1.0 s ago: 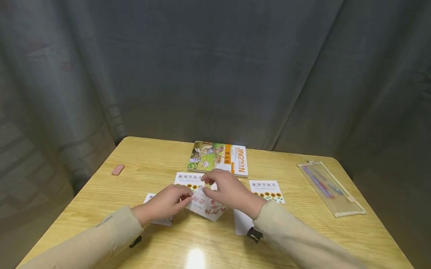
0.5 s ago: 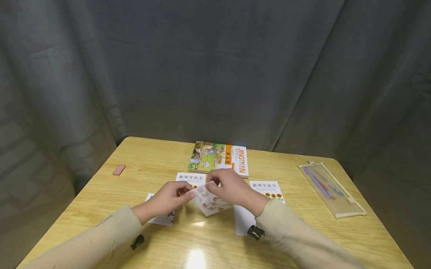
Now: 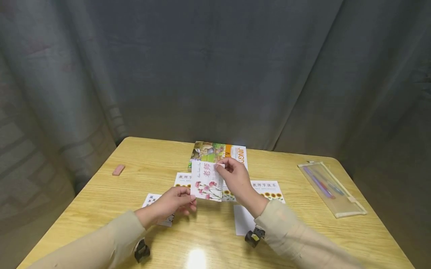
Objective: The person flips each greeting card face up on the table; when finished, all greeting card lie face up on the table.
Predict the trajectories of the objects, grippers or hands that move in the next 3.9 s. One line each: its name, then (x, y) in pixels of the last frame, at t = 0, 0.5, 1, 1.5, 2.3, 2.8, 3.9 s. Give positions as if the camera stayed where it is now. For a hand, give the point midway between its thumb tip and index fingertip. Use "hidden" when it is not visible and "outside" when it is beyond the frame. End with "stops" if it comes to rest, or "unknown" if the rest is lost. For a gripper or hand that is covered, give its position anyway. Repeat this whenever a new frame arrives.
pink carnation greeting card: (207, 181) (196, 185) (199, 182) (199, 193) (198, 214) (197, 215) (202, 210)
left hand: (195, 200) (182, 185) (184, 186) (184, 194) (186, 218) (186, 217) (259, 236)
right hand: (218, 168) (217, 194) (217, 193) (221, 195) (221, 217) (222, 216) (279, 206)

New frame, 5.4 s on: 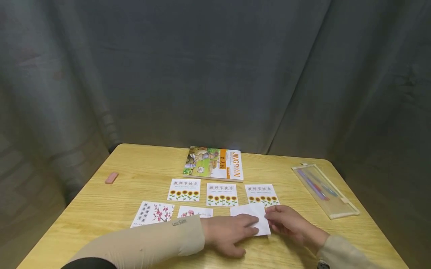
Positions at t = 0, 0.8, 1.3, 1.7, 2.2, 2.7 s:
white greeting card with red calligraphy: (251, 220) (250, 199) (251, 185) (241, 184) (243, 205) (241, 199)
left hand: (254, 244) (237, 203) (241, 203) (235, 201) (232, 210) (227, 194)
right hand: (267, 218) (269, 204) (262, 203) (251, 204) (257, 192) (259, 199)

